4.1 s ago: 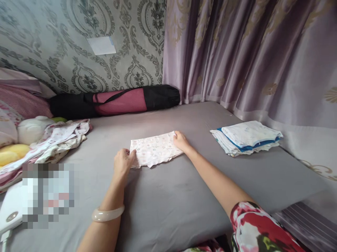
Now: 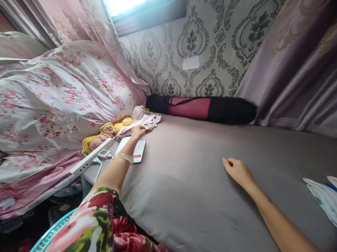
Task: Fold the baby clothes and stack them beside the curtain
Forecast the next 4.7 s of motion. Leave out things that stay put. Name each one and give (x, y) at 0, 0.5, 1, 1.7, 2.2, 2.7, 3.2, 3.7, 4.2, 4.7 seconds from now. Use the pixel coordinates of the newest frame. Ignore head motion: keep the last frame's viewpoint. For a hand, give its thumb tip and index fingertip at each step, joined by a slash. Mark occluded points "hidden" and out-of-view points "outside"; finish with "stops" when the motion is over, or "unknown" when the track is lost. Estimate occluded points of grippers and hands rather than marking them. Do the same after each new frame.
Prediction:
pink heart-print baby shirt: hidden (141, 122) (151, 117) (211, 146) (238, 149) (234, 158) (231, 156) (240, 160) (241, 165) (239, 167)
right hand: (223, 160)/(228, 169) (212, 156)/(212, 163) (213, 157)/(212, 163) (215, 151)/(217, 137) (265, 146)/(266, 151) (251, 165)/(249, 160) (237, 153)/(235, 151) (257, 153)/(259, 154) (263, 162)/(265, 163) (262, 160)/(259, 161)

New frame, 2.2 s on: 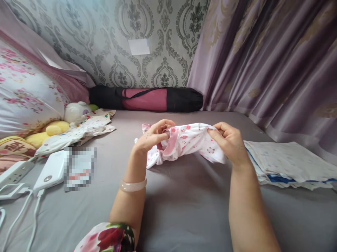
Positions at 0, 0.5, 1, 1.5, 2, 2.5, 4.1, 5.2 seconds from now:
pink heart-print baby shirt: (184, 142) (184, 154) (181, 153) (189, 151) (189, 153) (186, 152) (170, 116) (163, 177)
left hand: (169, 138)/(174, 126) (181, 142)/(185, 138) (189, 136)/(187, 138) (184, 149)/(179, 150) (172, 148)/(175, 147) (154, 135)/(157, 135) (149, 74)/(149, 77) unknown
right hand: (208, 130)/(209, 134) (201, 147)/(200, 142) (190, 140)/(189, 138) (205, 136)/(206, 135) (209, 142)/(210, 142) (207, 142)/(206, 143) (218, 72)/(218, 76) (232, 89)/(230, 96)

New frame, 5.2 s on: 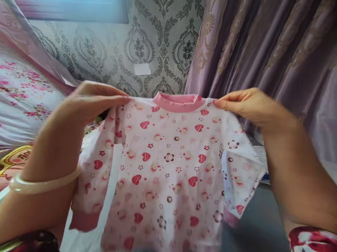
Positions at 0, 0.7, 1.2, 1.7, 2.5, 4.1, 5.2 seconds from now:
pink heart-print baby shirt: (168, 172) (167, 187) (166, 171) (165, 164) (160, 156) stops
right hand: (213, 104)/(214, 108) (187, 142)/(188, 144) (182, 136)/(184, 138) (180, 133)/(181, 133) (198, 158)/(206, 163) (210, 140)/(210, 140) (191, 140)/(192, 137)

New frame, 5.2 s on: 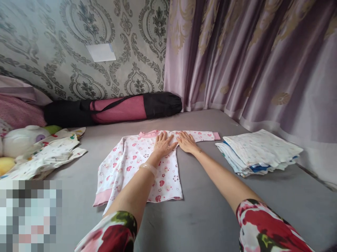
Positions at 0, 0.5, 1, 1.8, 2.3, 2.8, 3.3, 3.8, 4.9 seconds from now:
left hand: (176, 143)/(173, 135) (170, 152)/(169, 144) (112, 190)/(114, 186) (100, 197)/(109, 197) (43, 148)/(44, 148) (57, 145)/(51, 146) (104, 219)/(108, 195) (111, 208)/(114, 195) (102, 185)/(104, 187)
right hand: (178, 137)/(178, 133) (195, 137)/(197, 133) (150, 141)/(153, 135) (128, 142)/(125, 138) (120, 147)/(123, 139) (118, 147)/(121, 140) (157, 170)/(155, 169) (177, 192)/(169, 196) (179, 164)/(177, 167)

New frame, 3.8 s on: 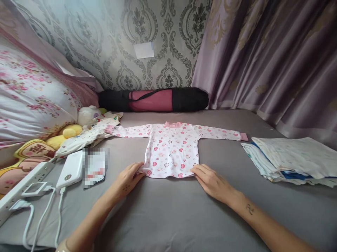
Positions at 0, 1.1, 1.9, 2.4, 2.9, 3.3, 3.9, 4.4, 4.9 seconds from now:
left hand: (143, 172)/(145, 164) (138, 155)/(138, 158) (159, 158)/(163, 155) (161, 153)/(159, 145) (175, 143)/(175, 140) (175, 141)/(174, 137) (164, 135)/(165, 133) (173, 138)/(174, 133) (180, 142)/(180, 138)
right hand: (198, 175)/(189, 176) (202, 153)/(199, 156) (172, 157)/(171, 148) (179, 153)/(181, 144) (177, 138)/(177, 133) (177, 128)/(179, 123) (161, 130)/(161, 125) (197, 125)/(196, 120) (231, 133)/(241, 132)

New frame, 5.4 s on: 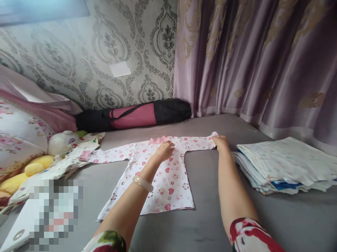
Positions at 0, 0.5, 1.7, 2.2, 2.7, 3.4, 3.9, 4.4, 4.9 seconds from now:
left hand: (173, 148)/(175, 147) (185, 148)/(181, 140) unknown

